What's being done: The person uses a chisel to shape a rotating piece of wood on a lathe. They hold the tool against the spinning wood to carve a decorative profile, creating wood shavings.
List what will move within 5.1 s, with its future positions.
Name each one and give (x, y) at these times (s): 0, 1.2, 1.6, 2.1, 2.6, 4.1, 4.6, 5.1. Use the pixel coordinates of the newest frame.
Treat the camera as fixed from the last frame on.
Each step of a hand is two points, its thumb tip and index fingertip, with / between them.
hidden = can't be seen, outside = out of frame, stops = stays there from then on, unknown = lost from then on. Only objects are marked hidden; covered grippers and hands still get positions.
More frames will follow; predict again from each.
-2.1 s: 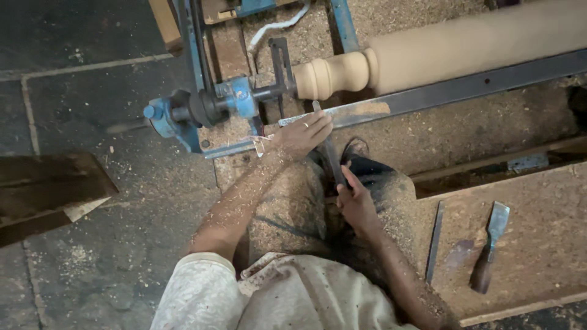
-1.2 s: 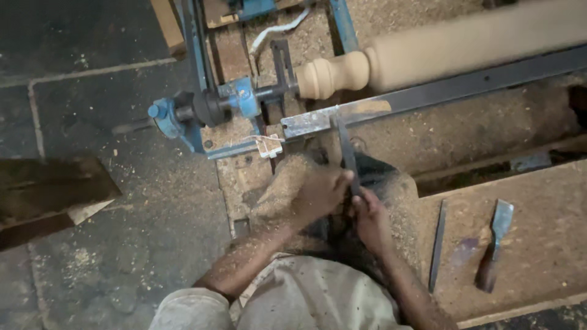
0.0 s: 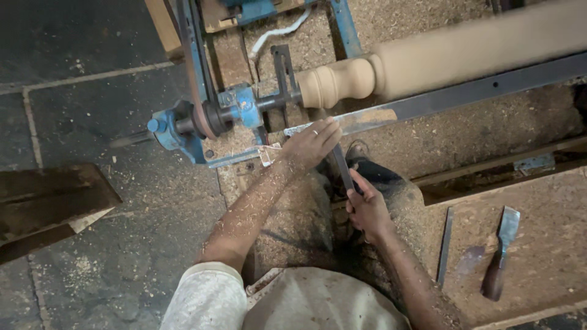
long narrow steel turning chisel: (340, 163) (341, 164) (349, 170) (369, 161) (343, 172) stops
left hand: (328, 146)/(338, 127) (325, 146)/(338, 127) (335, 153)/(345, 141) (369, 193)/(365, 187) (327, 149)/(342, 134) (331, 142)/(336, 127) (322, 145)/(329, 130) (334, 136)/(335, 128)
right hand: (349, 192)/(348, 172) (348, 190)/(348, 171) (356, 195)/(361, 173) (362, 205)/(360, 188) (348, 199)/(346, 180) (347, 195)/(347, 176) stops

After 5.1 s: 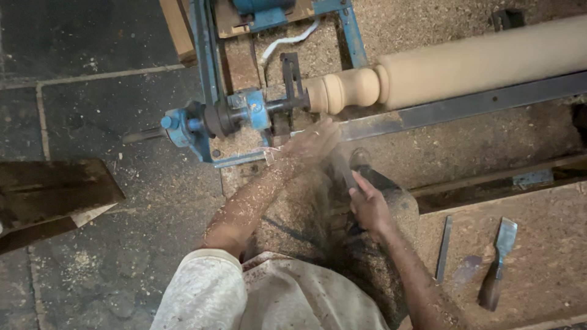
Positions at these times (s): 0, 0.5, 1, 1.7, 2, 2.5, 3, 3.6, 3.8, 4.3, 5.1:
long narrow steel turning chisel: (343, 169) (344, 165) (344, 164) (334, 168) (335, 167) (340, 166) (340, 168) (344, 161) (344, 160) (331, 166) (433, 215)
left hand: (336, 133)/(338, 125) (327, 139)/(334, 125) (329, 140)/(333, 125) (325, 147)/(334, 131) (333, 144)/(339, 129) (331, 142)/(333, 130) (334, 141)/(333, 130) (327, 141)/(331, 127) (327, 141)/(330, 125) (326, 146)/(331, 129) (363, 175)/(361, 154)
right hand: (350, 190)/(351, 172) (351, 186)/(350, 168) (354, 185)/(351, 167) (337, 197)/(341, 180) (338, 195)/(340, 177) (349, 190)/(348, 172) (348, 190)/(346, 173) (353, 183)/(351, 166) (355, 183)/(351, 166) (333, 191)/(337, 175) (429, 239)/(432, 226)

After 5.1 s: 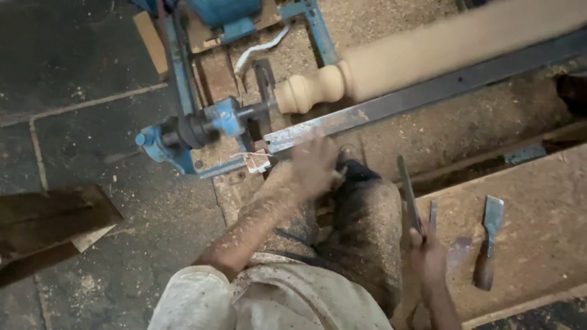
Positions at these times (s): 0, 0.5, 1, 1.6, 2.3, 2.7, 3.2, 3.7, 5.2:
long narrow steel turning chisel: (412, 204) (416, 222) (333, 169) (331, 160) (330, 164) (331, 166) (333, 162) (328, 166) (394, 222)
left hand: (340, 172)/(336, 152) (397, 217)/(411, 202) (332, 175)/(329, 169) (308, 151)/(320, 133) (310, 148)/(318, 130) (310, 147)/(319, 131) (310, 149)/(319, 131) (308, 149)/(315, 130) (376, 178)/(371, 175)
right hand: (409, 228)/(412, 215) (429, 243)/(428, 227) (346, 201)/(344, 203) (348, 189)/(346, 170) (342, 187)/(340, 169) (343, 187)/(342, 170) (348, 185)/(344, 169) (336, 188)/(335, 173) (390, 204)/(397, 187)

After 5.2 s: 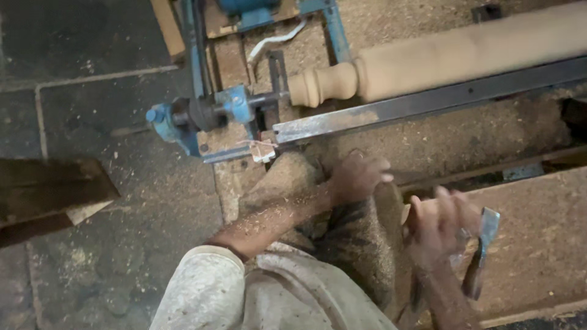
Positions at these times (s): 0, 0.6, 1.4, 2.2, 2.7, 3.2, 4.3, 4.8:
long narrow steel turning chisel: (407, 220) (335, 162) (329, 161) (333, 161) (341, 160) (409, 241) (345, 157) (341, 159)
left hand: (390, 175)/(384, 172) (317, 147)/(336, 133) (316, 143)/(329, 130) (317, 146)/(330, 129) (317, 142)/(330, 127) (396, 204)/(399, 197) (319, 145)/(337, 130) (318, 145)/(336, 130)
right hand: (404, 202)/(415, 185) (340, 194)/(343, 180) (335, 192)/(335, 174) (340, 191)/(343, 173) (360, 187)/(359, 170) (409, 262)/(415, 253) (356, 181)/(356, 161) (349, 183)/(350, 166)

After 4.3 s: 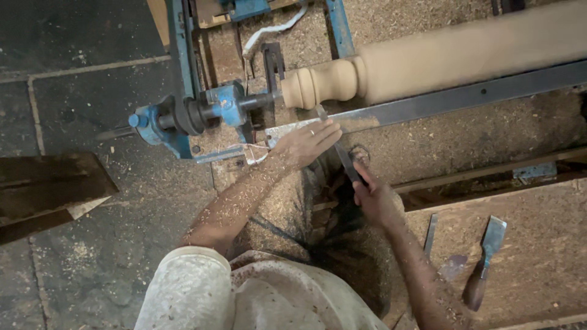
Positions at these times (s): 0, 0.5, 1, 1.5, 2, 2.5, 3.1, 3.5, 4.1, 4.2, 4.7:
right hand: (356, 185)/(356, 164) (348, 187)/(350, 169) (361, 183)/(360, 164) (359, 180)/(359, 160) (359, 180)/(358, 161) (357, 181)/(356, 160) (351, 183)/(355, 163) (341, 184)/(346, 167) (342, 183)/(345, 166) (348, 183)/(351, 164) (365, 180)/(362, 159)

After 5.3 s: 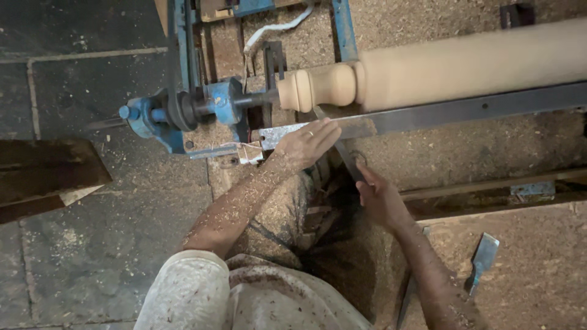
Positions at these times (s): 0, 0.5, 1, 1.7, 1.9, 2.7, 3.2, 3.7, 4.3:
long narrow steel turning chisel: (346, 157) (343, 157) (333, 162) (329, 165) (330, 164) (336, 164) (341, 163) (344, 160) (348, 158)
left hand: (318, 146)/(336, 130) (321, 147)/(334, 127) (321, 144)/(333, 128) (326, 146)/(342, 132) (325, 148)/(344, 131) (328, 144)/(346, 130) stops
right hand: (358, 184)/(360, 163) (352, 184)/(354, 163) (335, 190)/(340, 172) (320, 192)/(331, 175) (323, 191)/(334, 175) (329, 192)/(338, 175) (343, 195)/(350, 176) (350, 192)/(354, 170) (357, 187)/(356, 164)

